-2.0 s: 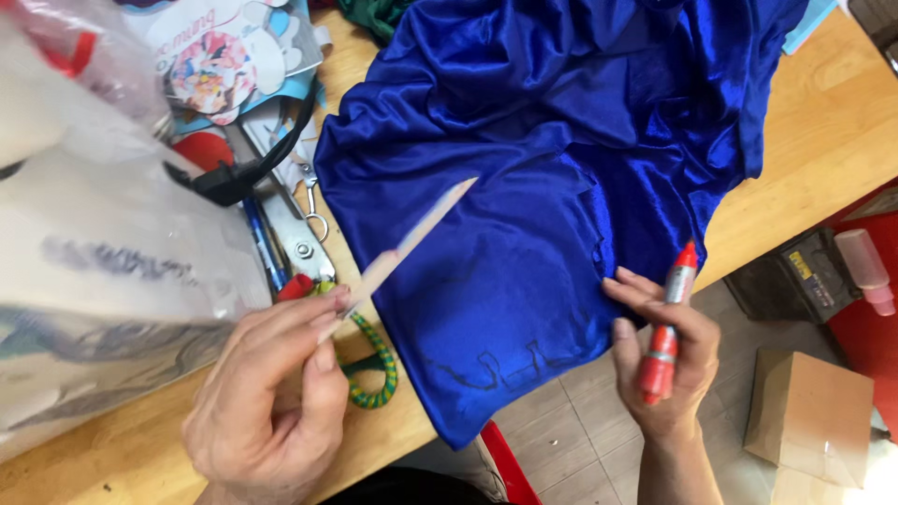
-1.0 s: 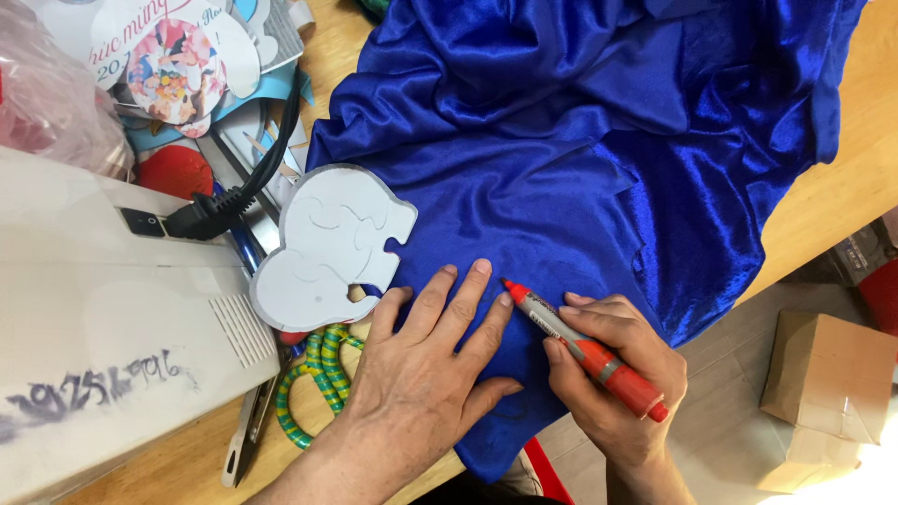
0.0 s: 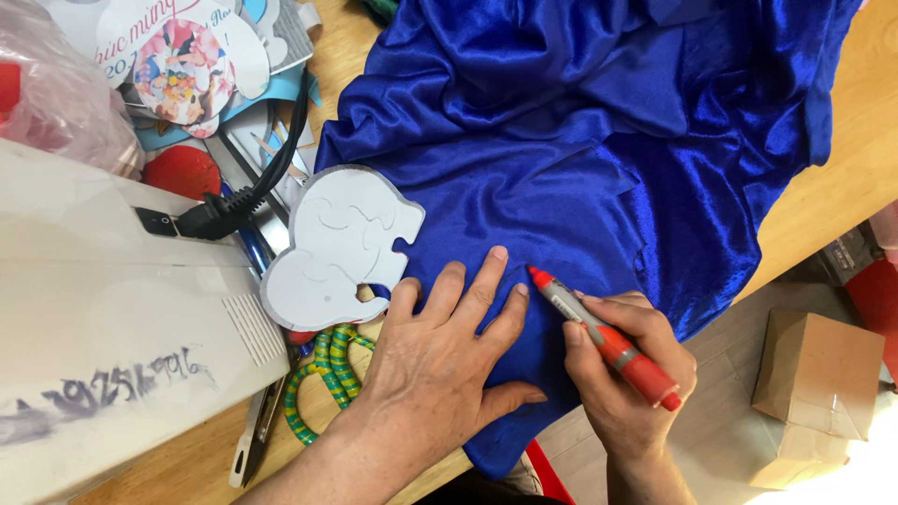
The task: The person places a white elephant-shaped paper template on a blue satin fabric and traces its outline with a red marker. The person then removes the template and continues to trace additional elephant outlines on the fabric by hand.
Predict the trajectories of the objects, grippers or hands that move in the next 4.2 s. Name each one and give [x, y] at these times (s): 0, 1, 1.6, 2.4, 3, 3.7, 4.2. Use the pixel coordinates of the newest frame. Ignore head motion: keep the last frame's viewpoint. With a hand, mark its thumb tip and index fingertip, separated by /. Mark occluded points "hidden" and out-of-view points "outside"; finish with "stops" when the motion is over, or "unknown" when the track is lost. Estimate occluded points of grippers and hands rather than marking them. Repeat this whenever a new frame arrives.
red marker: [605, 338] [632, 345] [659, 352] [648, 340] [655, 341] [714, 364] [683, 334]
left hand: [540, 392]/[522, 291] [551, 392]/[548, 280] [559, 390]/[555, 280] [566, 391]/[576, 278] [572, 393]/[582, 291] [576, 400]/[585, 293] [580, 403]/[597, 297]
right hand: [571, 322]/[587, 307] [602, 321]/[615, 313] [633, 326]/[647, 322] [619, 318]/[634, 309] [625, 320]/[637, 310] [685, 342]/[693, 339] [650, 316]/[661, 307]

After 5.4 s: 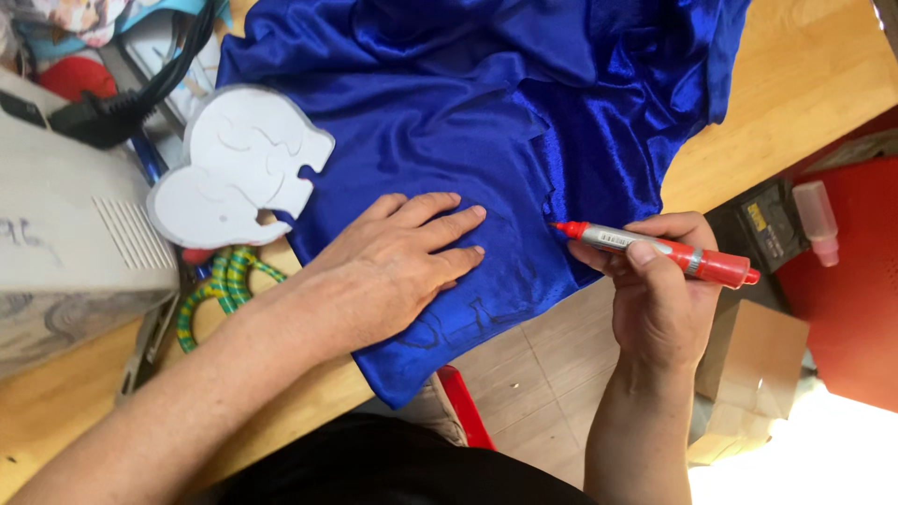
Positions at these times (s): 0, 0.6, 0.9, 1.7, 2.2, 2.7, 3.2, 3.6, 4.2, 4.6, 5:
white paper elephant template: [239, 166] [239, 166] [239, 166] [239, 166] [230, 165] [362, 229] [446, 272] [449, 281] [446, 281] [441, 283] [443, 276]
red marker: [655, 252] [627, 220] [605, 210] [626, 211] [625, 210] [642, 206] [644, 202] [644, 204] [641, 204] [650, 192] [648, 187]
left hand: [454, 276]/[481, 258] [458, 238]/[478, 225] [479, 231]/[505, 206] [463, 233]/[486, 205] [279, 226]/[281, 192] [358, 282]/[360, 256] [443, 319]/[444, 306] [437, 329]/[445, 315] [433, 327]/[440, 314] [418, 339]/[431, 318] [418, 325]/[432, 308]
right hand: [638, 241]/[637, 235] [603, 226]/[605, 206] [581, 220]/[580, 201] [602, 219]/[600, 207] [606, 221]/[605, 200] [626, 208]/[623, 196] [628, 208]/[624, 194] [628, 209]/[624, 193] [626, 205]/[623, 189] [639, 188]/[637, 176] [633, 184]/[636, 165]

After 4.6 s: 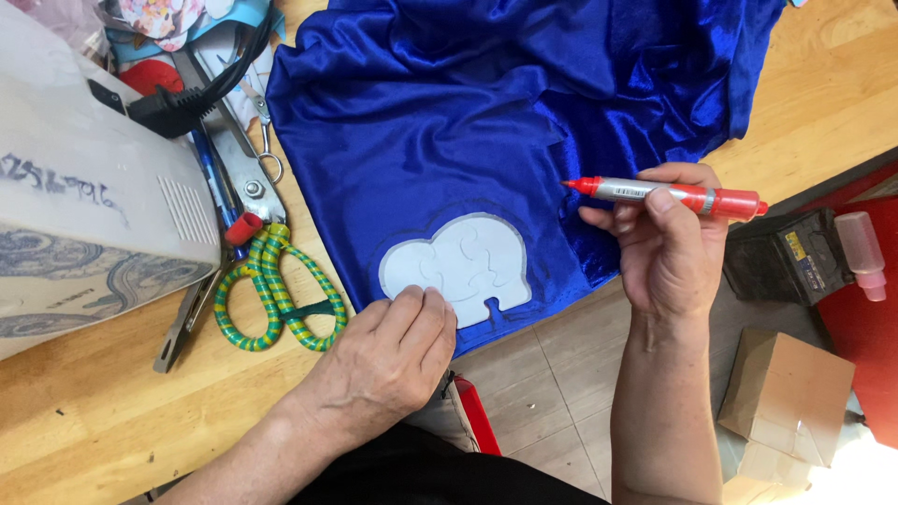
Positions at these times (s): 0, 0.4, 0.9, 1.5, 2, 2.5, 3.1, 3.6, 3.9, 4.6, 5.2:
red marker: [665, 196] [663, 191] [661, 193] [591, 234] [580, 236] [688, 202] [648, 272] [626, 277] [635, 280] [579, 304] [616, 285]
left hand: [431, 325]/[445, 307] [432, 312]/[446, 297] [434, 316]/[447, 298] [437, 321]/[447, 301] [443, 314]/[451, 294] [456, 298]/[468, 279] [468, 305]/[487, 266] [486, 296]/[513, 247] [471, 285]/[504, 239] [471, 296]/[504, 257] [474, 299]/[513, 265]
right hand: [654, 192]/[652, 181] [647, 187]/[652, 171] [641, 200]/[649, 167] [551, 249]/[565, 223] [561, 243]/[554, 224] [672, 207]/[675, 180] [628, 263]/[629, 254] [602, 264]/[602, 251] [613, 274]/[626, 250] [542, 305]/[556, 284] [582, 265]/[586, 259]

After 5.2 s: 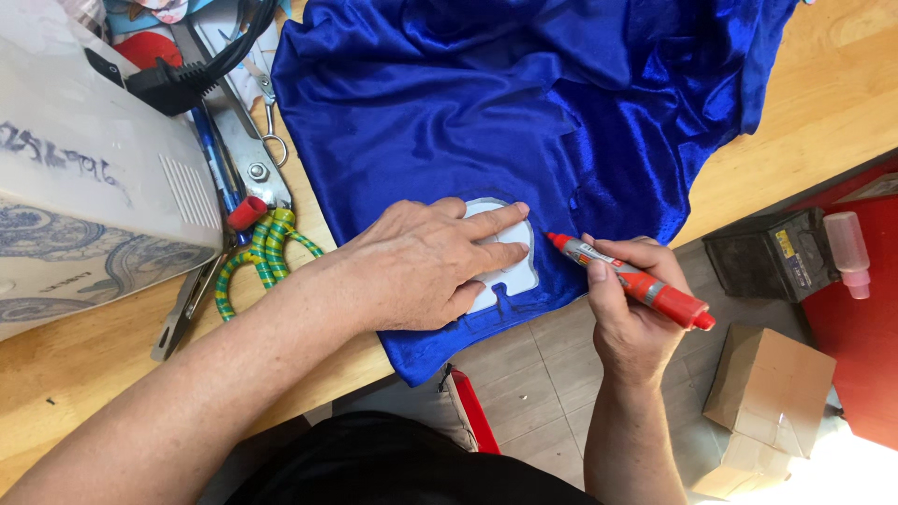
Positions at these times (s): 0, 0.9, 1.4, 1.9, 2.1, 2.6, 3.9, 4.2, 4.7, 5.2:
red marker: [629, 279] [632, 284] [638, 289] [649, 290] [642, 288] [660, 287] [646, 290] [647, 292] [639, 272] [643, 279]
right hand: [596, 258]/[599, 252] [597, 262]/[595, 259] [604, 270]/[600, 265] [621, 271]/[620, 270] [611, 266]/[611, 267] [637, 267]/[631, 265] [613, 275]/[612, 273] [609, 275]/[609, 276] [605, 252]/[604, 247] [612, 262]/[606, 257]

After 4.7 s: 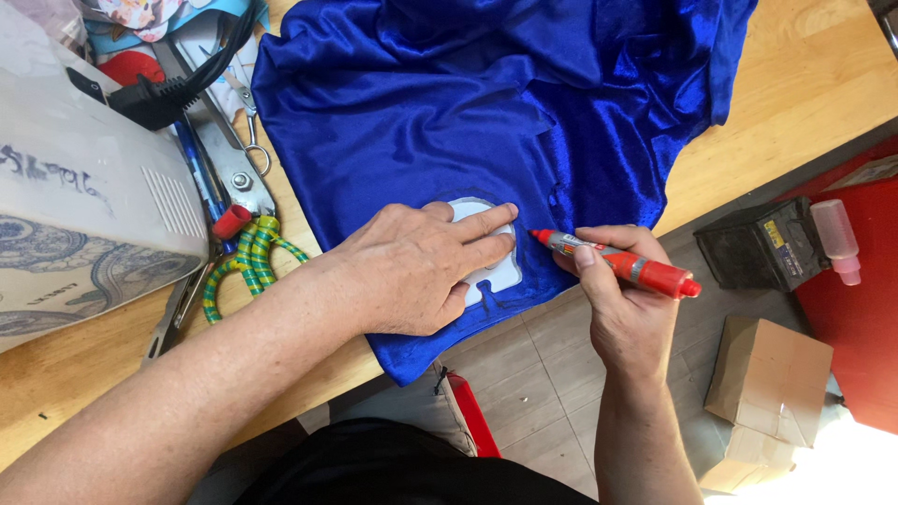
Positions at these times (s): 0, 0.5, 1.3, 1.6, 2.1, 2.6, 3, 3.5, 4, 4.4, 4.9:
red marker: [616, 262] [621, 268] [635, 276] [621, 276] [637, 286] [642, 289] [662, 302] [685, 310] [674, 350] [531, 347] [522, 337]
left hand: [476, 293]/[511, 244] [474, 291]/[502, 246] [475, 291]/[502, 246] [475, 292]/[501, 248] [475, 292]/[499, 252] [474, 287]/[504, 248] [470, 294]/[498, 251] [463, 299]/[489, 265] [419, 282]/[472, 264] [415, 297]/[464, 270] [410, 298]/[446, 289]
right hand: [582, 244]/[582, 239] [589, 253]/[583, 249] [601, 268]/[598, 266] [585, 263]/[581, 261] [597, 276]/[596, 281] [603, 282]/[604, 289] [635, 288]/[632, 285] [672, 299]/[665, 296] [656, 343]/[679, 318] [492, 348]/[506, 317] [491, 329]/[495, 314]

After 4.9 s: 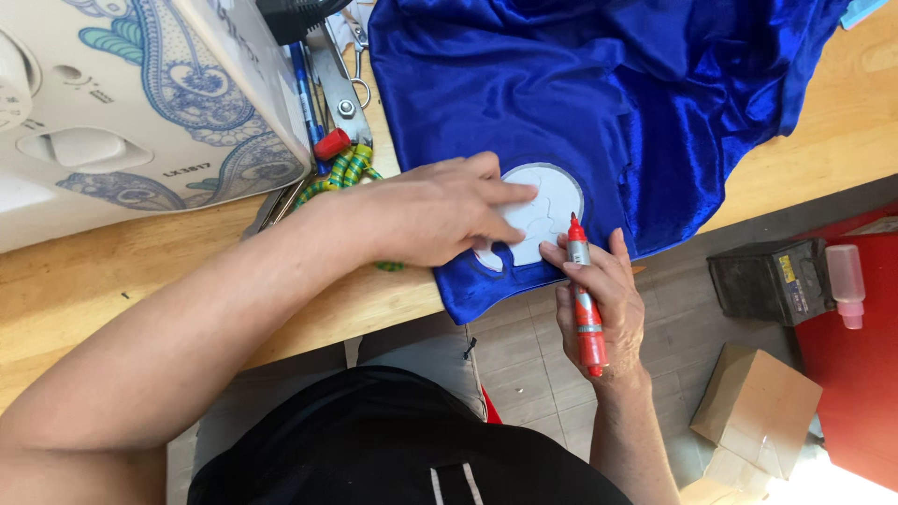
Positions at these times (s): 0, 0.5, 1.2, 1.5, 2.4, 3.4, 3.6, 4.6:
red marker: [585, 295] [577, 303] [659, 294] [553, 266] [550, 269] [553, 267] [559, 265] [561, 265]
left hand: [482, 246]/[516, 244] [458, 256]/[502, 260] [446, 287]/[490, 266] [446, 290]/[484, 263] [422, 227]/[425, 221] [475, 218]/[451, 195] [475, 214]/[447, 189] [493, 264]/[467, 193]
right hand: [555, 285]/[563, 270] [550, 291]/[552, 282] [612, 296]/[652, 274] [529, 258]/[528, 235] [522, 259]/[530, 241] [530, 256]/[542, 243] [533, 255]/[549, 241] [534, 255]/[552, 244]

